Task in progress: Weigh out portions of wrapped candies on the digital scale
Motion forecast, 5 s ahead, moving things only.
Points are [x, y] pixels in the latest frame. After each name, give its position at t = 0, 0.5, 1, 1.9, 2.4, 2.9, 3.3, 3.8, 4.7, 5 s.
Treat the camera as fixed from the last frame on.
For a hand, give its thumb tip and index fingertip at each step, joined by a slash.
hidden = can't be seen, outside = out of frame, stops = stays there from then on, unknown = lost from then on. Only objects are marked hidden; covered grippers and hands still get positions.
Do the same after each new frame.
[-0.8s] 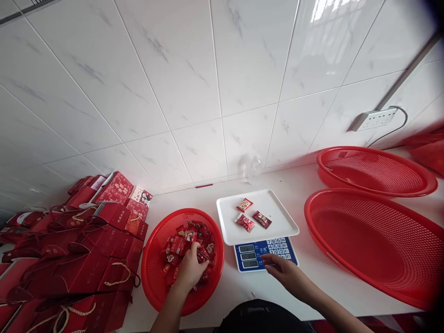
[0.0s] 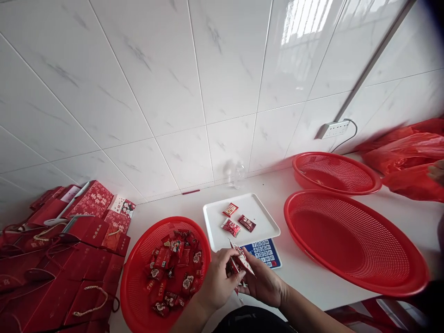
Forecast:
large red plastic basket: [354, 240] [354, 240] [354, 240] [354, 240] [354, 240] [354, 240] [354, 240] [345, 236] [340, 235] [340, 235]
long red and white candy packet: [243, 261] [238, 263] [243, 233] [241, 214] stops
small red wrapped candy: hidden hidden hidden [248, 234] [247, 236] [247, 236] [247, 236] [247, 236] [249, 233] [295, 216]
red candy packet with cartoon print: hidden [230, 281] [224, 276] [244, 291] [250, 296] [243, 282] [217, 272] [203, 266] stops
handful of red wrapped candies: [232, 265] [222, 261] [214, 265] [221, 268] [220, 271] [221, 276] [209, 269] [198, 265] stops
left hand: [241, 272]/[242, 257] [228, 265]/[224, 245] [215, 266]/[215, 253] [221, 263]/[216, 254] [220, 265]/[216, 255] [227, 270]/[227, 267] [217, 260]/[219, 264] [203, 256]/[203, 256] stops
right hand: [240, 249]/[231, 260] [237, 252]/[230, 258] [245, 225]/[244, 229] [245, 235]/[247, 229] [254, 309]/[244, 290] [241, 285]/[243, 281] [257, 259]/[252, 251] [295, 242]/[290, 232] [249, 235]/[248, 236] [290, 216]/[290, 213]

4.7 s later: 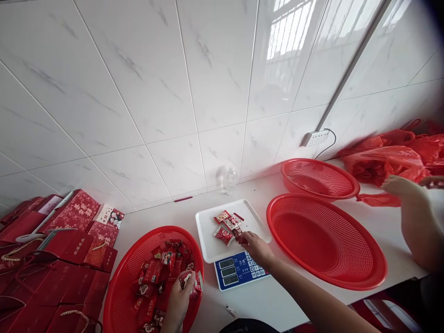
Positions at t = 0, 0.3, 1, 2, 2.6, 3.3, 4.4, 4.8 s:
red and gold wrapped candy: [222, 216] [222, 216] [222, 216] [222, 216] [222, 216] [222, 216] [220, 220] [284, 221]
red and pink wrapped candy: [224, 235] [224, 235] [224, 235] [224, 235] [224, 235] [224, 235] [226, 226] [286, 223]
dark red wrapped candy: [237, 232] [237, 232] [238, 232] hidden [295, 241] stops
long red and white candy packet: [234, 221] [234, 221] [234, 221] [234, 221] [232, 222] [255, 220] [306, 225] [306, 225]
small red wrapped candy: [241, 240] [285, 222] [295, 226] [295, 226] [295, 226] [295, 226] hidden hidden
red candy packet with cartoon print: [196, 283] [197, 281] [198, 282] [198, 276] [197, 284] [197, 281] [194, 277] [197, 270]
handful of red wrapped candies: [189, 280] [189, 280] [190, 280] [191, 275] [190, 281] [190, 278] [186, 276] [190, 268]
left hand: [196, 272]/[195, 271] [195, 271]/[194, 272] [198, 272]/[196, 272] [196, 267]/[196, 267] [197, 274]/[196, 274] [198, 271]/[196, 270] [191, 269]/[191, 270] [194, 262]/[196, 261]
right hand: [242, 243]/[240, 244] [281, 222]/[281, 219] [237, 234]/[240, 229] [275, 230]/[272, 224] [242, 233]/[229, 223] [258, 223]/[259, 225] [225, 227]/[222, 223] [279, 221]/[280, 215]

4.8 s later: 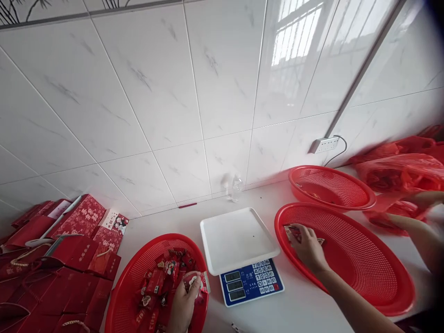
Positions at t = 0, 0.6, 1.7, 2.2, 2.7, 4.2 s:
red candy packet with cartoon print: [203, 283] [236, 243] stops
handful of red wrapped candies: [194, 281] [224, 237] [231, 235] stops
left hand: [200, 274]/[201, 273] [230, 233]/[226, 229] [182, 273]/[173, 261] [165, 301]/[147, 287] outside/[177, 305] [190, 295]/[190, 278]
right hand: [288, 233]/[289, 227] [293, 252]/[292, 240] [263, 273]/[258, 264] [259, 279]/[253, 271] [257, 284]/[252, 274] [262, 295]/[254, 284]

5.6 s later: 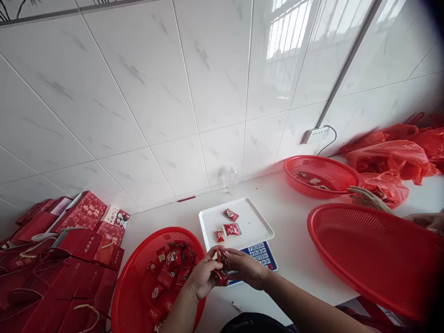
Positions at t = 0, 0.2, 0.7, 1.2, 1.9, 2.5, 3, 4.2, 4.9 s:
large red plastic basket: [382, 259] [382, 259] [382, 259] [382, 259] [382, 259] [382, 259] [332, 232] [319, 225] [319, 225]
handful of small red candies: [221, 267] [226, 262] [219, 230] [201, 265] [222, 234] [219, 226] stops
left hand: [219, 264]/[219, 245] [228, 258]/[228, 242] [221, 227]/[217, 218] [200, 256]/[200, 252] [221, 230]/[218, 230] [196, 277]/[190, 269] unknown
right hand: [224, 251]/[217, 250] [228, 249]/[227, 248] [240, 235]/[242, 226] [229, 237]/[228, 232] [234, 258]/[230, 255] [274, 244]/[272, 236] [293, 242]/[290, 233] [246, 225]/[240, 223] [236, 218]/[236, 210]

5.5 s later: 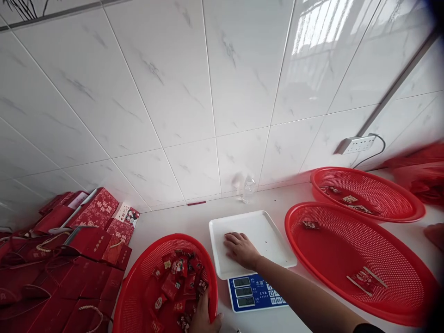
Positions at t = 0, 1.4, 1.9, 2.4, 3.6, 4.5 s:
handful of small red candies: [232, 244] [318, 238] stops
few red and orange candies: hidden hidden hidden [173, 296] [247, 252] [247, 252]
left hand: [219, 320]/[209, 289] [198, 304]/[195, 290] [196, 292]/[199, 282] [183, 323]/[188, 299] [227, 237]/[224, 235] [197, 285]/[183, 266]
right hand: [227, 254]/[223, 244] [283, 245]/[276, 238] [304, 262]/[300, 249] [290, 267]/[285, 256] [284, 287]/[275, 280] [271, 289]/[264, 282]

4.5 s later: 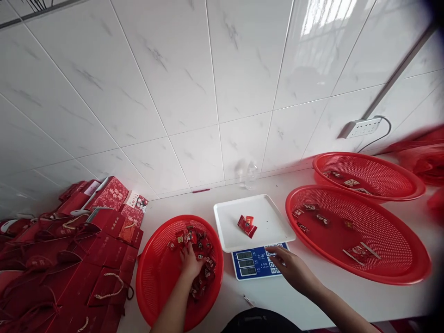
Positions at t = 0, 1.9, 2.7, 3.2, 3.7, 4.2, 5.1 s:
handful of red and white candies: hidden [209, 258] [220, 230] [241, 215] [240, 216] [238, 221] [234, 221]
left hand: [203, 259]/[191, 244] [214, 256]/[216, 256] [224, 226]/[222, 227] [244, 207]/[242, 210] [244, 205]/[241, 206] [212, 234]/[213, 237] [195, 277]/[193, 267]
right hand: [270, 256]/[264, 252] [221, 285]/[216, 253] [257, 286]/[248, 271] [276, 286]/[267, 273] [270, 282]/[261, 269] [269, 280]/[260, 267] [226, 240]/[219, 229]

